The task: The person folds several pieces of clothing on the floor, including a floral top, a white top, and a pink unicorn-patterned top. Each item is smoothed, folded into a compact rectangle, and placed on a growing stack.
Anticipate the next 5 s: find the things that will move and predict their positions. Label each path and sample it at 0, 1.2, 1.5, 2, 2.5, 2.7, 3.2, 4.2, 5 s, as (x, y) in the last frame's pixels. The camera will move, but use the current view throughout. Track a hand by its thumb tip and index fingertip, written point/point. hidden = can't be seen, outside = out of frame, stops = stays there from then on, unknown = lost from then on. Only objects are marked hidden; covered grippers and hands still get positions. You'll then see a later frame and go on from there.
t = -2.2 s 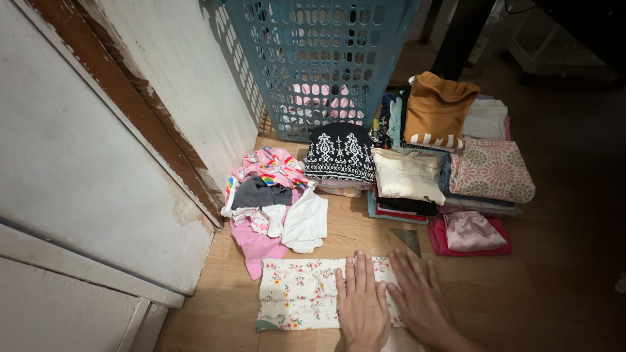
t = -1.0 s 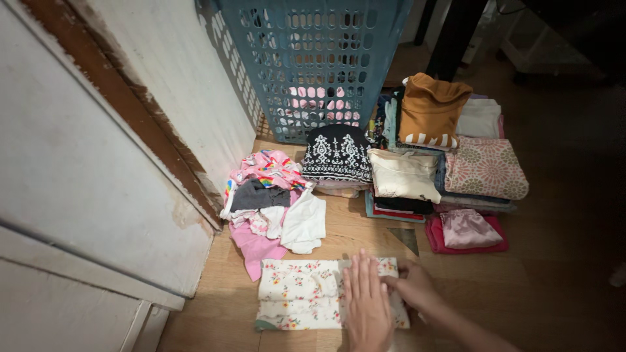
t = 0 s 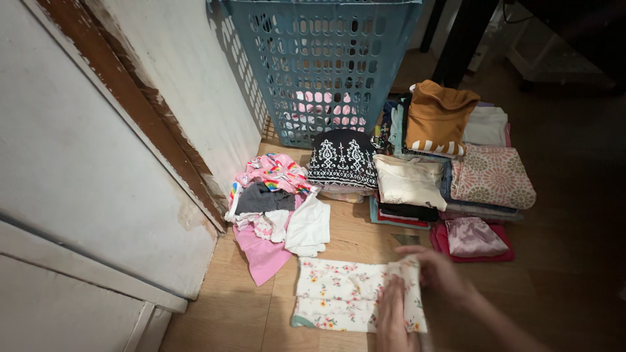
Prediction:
white floral top with green trim: (360, 294) (356, 282) (352, 282) (351, 281) (349, 281) (352, 281) (349, 282) (359, 256) (378, 277)
left hand: (411, 316)/(396, 281) (337, 286)/(332, 277) (330, 275)/(325, 272) (329, 277)/(320, 285) (345, 277)/(324, 255) (344, 277)/(323, 254) (344, 279)/(323, 256) (366, 241)/(351, 238) (352, 267)/(346, 263)
right hand: (416, 260)/(398, 252) (374, 267)/(368, 269) (366, 256)/(370, 260) (369, 256)/(380, 261) (348, 271)/(344, 242) (359, 268)/(359, 240) (347, 277)/(346, 246) (350, 286)/(369, 256) (389, 264)/(388, 262)

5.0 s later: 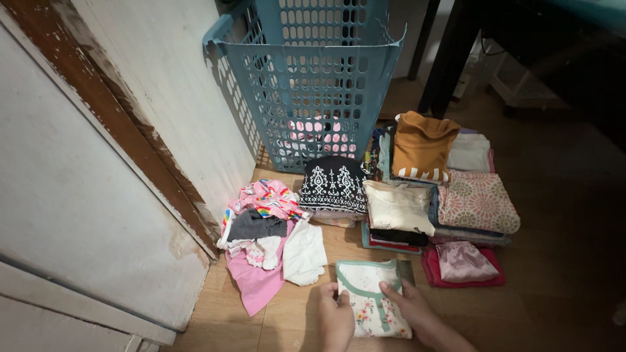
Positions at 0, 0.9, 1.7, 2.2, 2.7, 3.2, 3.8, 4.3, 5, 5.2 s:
white floral top with green trim: (372, 299) (368, 289) (390, 250) (403, 185) (402, 201) (403, 209) (408, 216) (416, 202) (412, 203) (411, 206)
left hand: (345, 289)/(339, 285) (365, 290)/(353, 263) (365, 239)/(358, 230) (384, 172)/(375, 170) (384, 191)/(375, 186) (384, 198)/(373, 193) (386, 206)/(376, 193) (412, 197)/(396, 178) (429, 216)/(408, 188) (428, 219)/(408, 188)
right hand: (382, 286)/(381, 283) (376, 291)/(380, 264) (412, 235)/(410, 222) (417, 166)/(436, 169) (413, 186)/(432, 188) (416, 176)/(438, 159) (406, 154)/(400, 137) stops

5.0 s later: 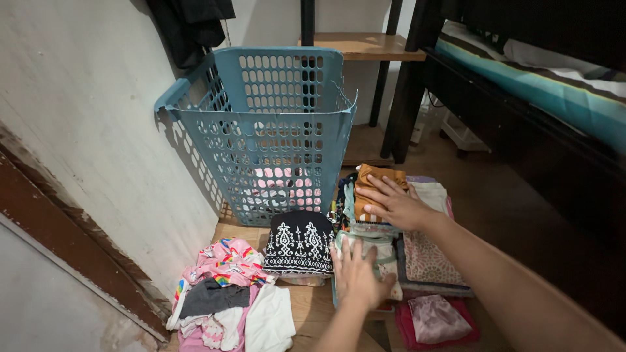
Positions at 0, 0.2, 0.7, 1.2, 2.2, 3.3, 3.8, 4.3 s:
white floral top with green trim: (377, 262) (376, 266) (373, 260) (374, 261) (359, 262) stops
small plain white garment: (270, 319) (270, 319) (270, 319) (270, 319) (270, 319) (270, 319) (265, 312) (284, 351)
left hand: (394, 277)/(372, 246) (393, 279)/(372, 246) (385, 261)/(345, 234) (386, 259)/(340, 234) (319, 244)/(295, 225) (230, 290)/(227, 274) (282, 320)/(278, 314) (279, 320)/(277, 311)
right hand: (367, 209)/(360, 191) (367, 208)/(359, 191) (364, 210)/(359, 186) (369, 210)/(363, 185) (425, 227)/(441, 211) (387, 221)/(393, 201) (311, 329)/(301, 317) (303, 335)/(304, 332)

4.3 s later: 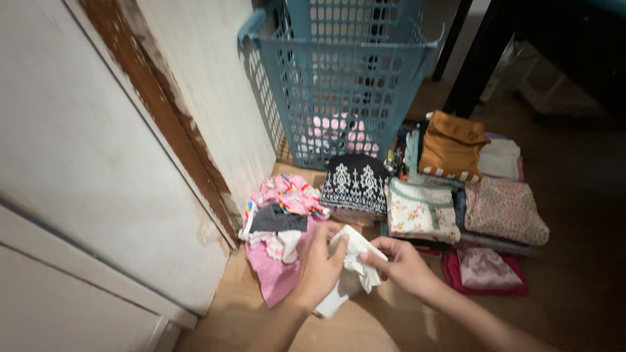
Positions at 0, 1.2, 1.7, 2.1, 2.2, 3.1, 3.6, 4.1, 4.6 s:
small plain white garment: (350, 266) (378, 279) (347, 305) (351, 301) (350, 306) (354, 314) (354, 312) (352, 313) (344, 315)
left hand: (343, 243)/(339, 236) (359, 315)/(359, 297) (328, 316)/(321, 287) (340, 343)/(329, 286) (342, 331)/(329, 279) outside/(325, 280) outside/(317, 275) outside/(312, 270) outside/(310, 265)
right hand: (362, 260)/(361, 259) (399, 220)/(397, 201) (369, 317)/(363, 285) outside/(374, 316) (384, 349)/(375, 317) (376, 278)/(386, 274) (384, 257)/(385, 257) (384, 262)/(374, 255) (350, 292)/(348, 258)

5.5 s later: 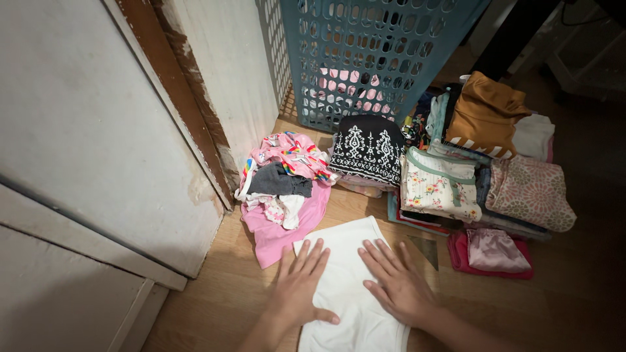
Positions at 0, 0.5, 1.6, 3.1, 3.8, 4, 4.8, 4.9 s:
small plain white garment: (350, 288) (350, 287) (353, 275) (356, 280) stops
left hand: (335, 323)/(324, 246) (326, 331)/(331, 253) (310, 323)/(323, 311) (315, 273)/(312, 268) (348, 290)/(335, 259) (351, 296)/(332, 258) (352, 299)/(318, 254) (351, 299)/(318, 254)
right hand: (367, 283)/(362, 249) (388, 315)/(385, 274) (403, 341)/(403, 338) (386, 256)/(387, 259) (350, 289)/(348, 253) (350, 287)/(349, 252) (383, 275)/(406, 240) (363, 280)/(377, 244)

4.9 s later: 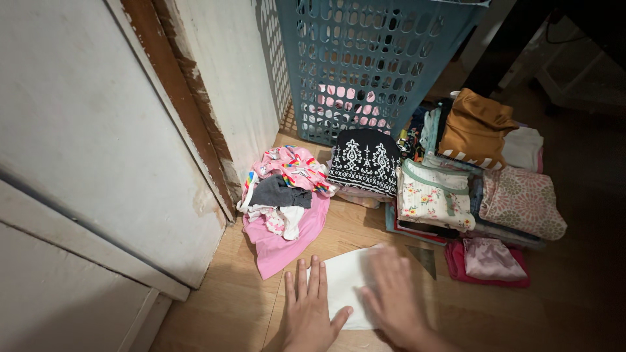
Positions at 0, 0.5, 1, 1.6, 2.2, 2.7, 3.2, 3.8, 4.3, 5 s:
small plain white garment: (356, 288) (352, 286) (355, 287) (354, 288) (351, 288) (355, 287) (352, 291) (369, 285) (368, 285) (371, 294)
left hand: (351, 307)/(318, 262) (350, 308)/(318, 262) (347, 306)/(328, 260) (355, 298)/(339, 261) (342, 323)/(311, 250) (359, 307)/(347, 267) (319, 303)/(322, 264) (314, 298)/(320, 293) (339, 315)/(336, 300) (355, 289)/(349, 285)
right hand: (363, 288)/(376, 252) (348, 294)/(346, 260) (355, 293)/(361, 254) (357, 293)/(365, 254) (357, 291)/(365, 252) (357, 291)/(365, 251) (356, 295)/(362, 255) (349, 326)/(342, 304) (357, 320)/(358, 302) (391, 290)/(390, 289)

